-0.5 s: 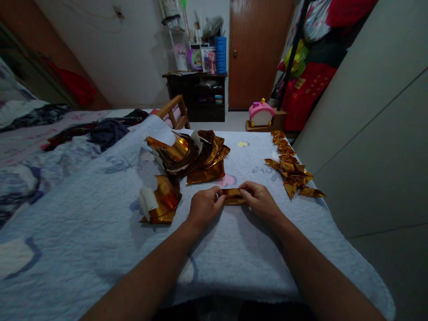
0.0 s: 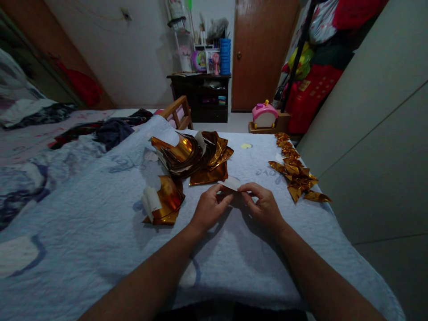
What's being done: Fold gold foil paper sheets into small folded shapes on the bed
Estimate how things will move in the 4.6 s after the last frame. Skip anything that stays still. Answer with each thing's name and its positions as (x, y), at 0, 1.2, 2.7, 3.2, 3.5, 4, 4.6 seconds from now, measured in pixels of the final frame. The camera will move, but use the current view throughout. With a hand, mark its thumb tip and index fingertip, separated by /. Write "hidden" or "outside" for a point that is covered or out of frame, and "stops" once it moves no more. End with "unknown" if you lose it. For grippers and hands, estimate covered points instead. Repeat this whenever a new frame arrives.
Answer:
gold foil paper sheet: (232, 189) (235, 194) (230, 203) (227, 206) (229, 206) (232, 208) (233, 207)
left hand: (234, 197)/(234, 193) (234, 196)/(225, 182) (227, 202)/(227, 182) (224, 197)/(226, 177) (224, 198)/(229, 183) (227, 199)/(229, 204) (230, 203)/(234, 204)
right hand: (243, 193)/(238, 194) (257, 197)/(243, 175) (243, 208)/(234, 206) (242, 214)/(232, 213) (239, 216)/(232, 212) (239, 200)/(232, 185) (240, 197)/(234, 189)

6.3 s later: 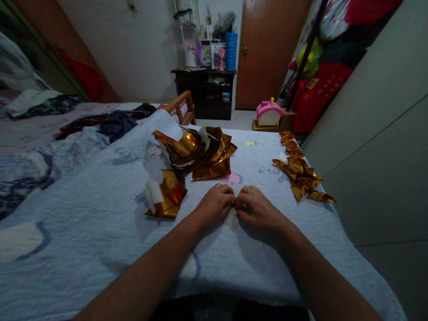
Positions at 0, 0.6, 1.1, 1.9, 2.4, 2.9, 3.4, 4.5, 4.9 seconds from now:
gold foil paper sheet: (233, 211) (232, 208) (234, 212) (241, 202) stops
left hand: (232, 204)/(238, 205) (231, 202)/(235, 202) (232, 203)/(235, 202) (236, 200)/(236, 202) (243, 231)/(242, 210) (236, 204)/(240, 208) (235, 202)/(235, 207) (232, 203)/(234, 204) (231, 203)/(234, 205)
right hand: (240, 210)/(238, 211) (234, 223)/(228, 206) (247, 215)/(237, 211) (253, 202)/(246, 202) (253, 212)/(249, 208) (246, 208)/(247, 209) (249, 203)/(248, 209) (251, 202)/(251, 204) (251, 201)/(250, 203)

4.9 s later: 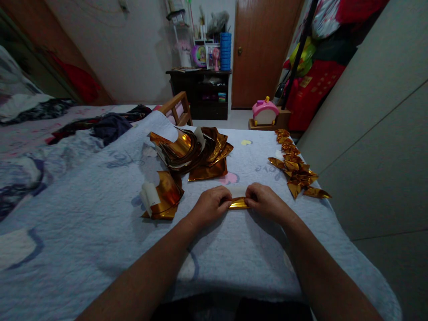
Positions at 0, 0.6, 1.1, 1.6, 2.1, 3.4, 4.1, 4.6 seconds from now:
right hand: (248, 199)/(248, 202) (249, 199)/(246, 201) (250, 200)/(247, 201) (254, 188)/(248, 186) (245, 196)/(244, 200) (247, 200)/(243, 201) (246, 197)/(242, 197) (246, 198)/(242, 196)

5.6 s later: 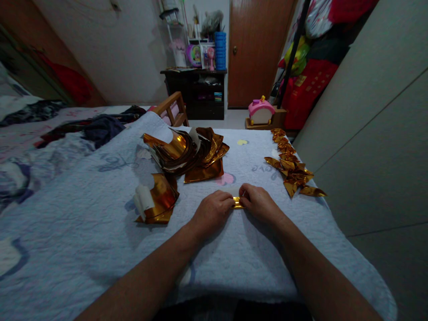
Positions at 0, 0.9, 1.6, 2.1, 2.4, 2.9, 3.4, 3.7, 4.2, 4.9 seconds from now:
gold foil paper sheet: (237, 200) (240, 199) (239, 200) (239, 199) (238, 200) (237, 199) (233, 199) (232, 200) (232, 191) (234, 187)
left hand: (232, 206)/(236, 208) (233, 206)/(236, 206) (235, 207)/(238, 206) (234, 207)/(239, 205) (233, 205)/(237, 207) (232, 204)/(236, 206) (227, 205)/(229, 199) (228, 204)/(227, 188) (230, 193)/(233, 191) (229, 189)/(227, 181)
right hand: (243, 198)/(239, 197) (249, 189)/(246, 196) (245, 200)/(246, 200) (245, 199)/(245, 200) (245, 200)/(245, 200) (245, 200)/(245, 201) (243, 201)/(244, 201) (244, 202)/(244, 203) (241, 196)/(240, 195) (235, 191)/(231, 188)

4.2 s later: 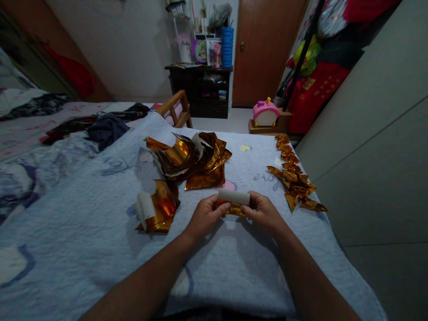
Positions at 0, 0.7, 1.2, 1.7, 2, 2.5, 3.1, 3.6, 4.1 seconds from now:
left hand: (231, 205)/(234, 201) (230, 201)/(229, 192) (228, 199)/(228, 201) (227, 199)/(225, 205) (226, 201)/(224, 205) (225, 201)/(223, 204) (223, 195)/(220, 201) stops
right hand: (242, 208)/(241, 206) (236, 203)/(232, 199) (237, 201)/(235, 196) (238, 200)/(235, 193) (238, 201)/(234, 193) stops

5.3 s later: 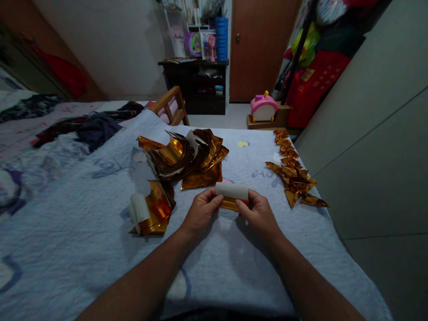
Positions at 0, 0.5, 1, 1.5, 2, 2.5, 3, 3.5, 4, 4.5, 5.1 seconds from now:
left hand: (227, 196)/(228, 194) (226, 195)/(225, 193) (224, 197)/(223, 193) (220, 201)/(219, 187) (223, 204)/(225, 204) (221, 209)/(224, 203) (220, 209)/(225, 203) (223, 215)/(224, 205) (227, 205)/(228, 204) (221, 199)/(223, 201) (232, 203)/(234, 202)
right hand: (235, 202)/(231, 196) (234, 204)/(231, 198) (235, 200)/(239, 189) (239, 201)/(237, 200) (234, 202)/(234, 203) (225, 206)/(234, 202) (240, 204)/(243, 193) (236, 212)/(235, 206) (233, 205)/(231, 205) (235, 201)/(233, 203) (235, 201)/(232, 202)

